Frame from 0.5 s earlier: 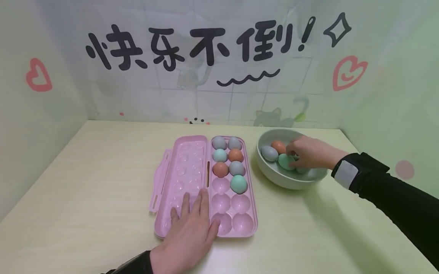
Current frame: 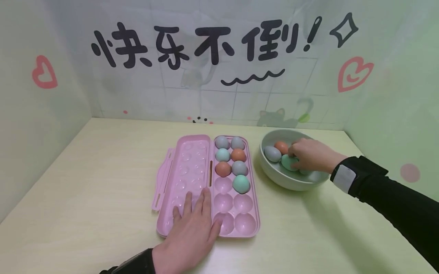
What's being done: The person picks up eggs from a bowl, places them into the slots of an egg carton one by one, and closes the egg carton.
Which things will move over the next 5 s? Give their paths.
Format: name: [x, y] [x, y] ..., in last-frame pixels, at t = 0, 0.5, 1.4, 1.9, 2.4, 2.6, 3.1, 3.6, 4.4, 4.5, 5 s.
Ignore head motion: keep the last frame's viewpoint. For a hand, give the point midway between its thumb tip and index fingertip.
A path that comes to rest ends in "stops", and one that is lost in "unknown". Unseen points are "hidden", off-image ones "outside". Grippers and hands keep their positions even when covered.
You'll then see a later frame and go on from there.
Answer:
green egg: [289, 162] [289, 161] [287, 163] [290, 158] [292, 147] [290, 144] [281, 146] [265, 150] [233, 172] [234, 172] [224, 179]
right hand: [288, 164] [287, 164] [283, 163] [284, 159] [280, 149] [280, 146] [273, 147] [258, 152] [229, 172] [229, 173] [219, 179]

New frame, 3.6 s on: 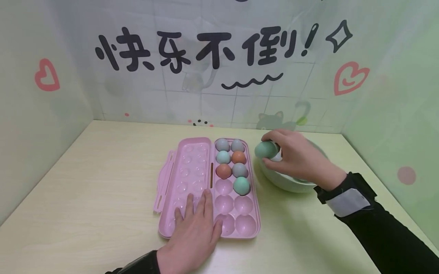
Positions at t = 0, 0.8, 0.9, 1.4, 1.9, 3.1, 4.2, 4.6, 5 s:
green egg: [266, 150] [237, 173] [238, 173] [228, 181] [225, 184] stops
right hand: [259, 152] [231, 172] [231, 173] [221, 179] [221, 182] [222, 186] [221, 184] stops

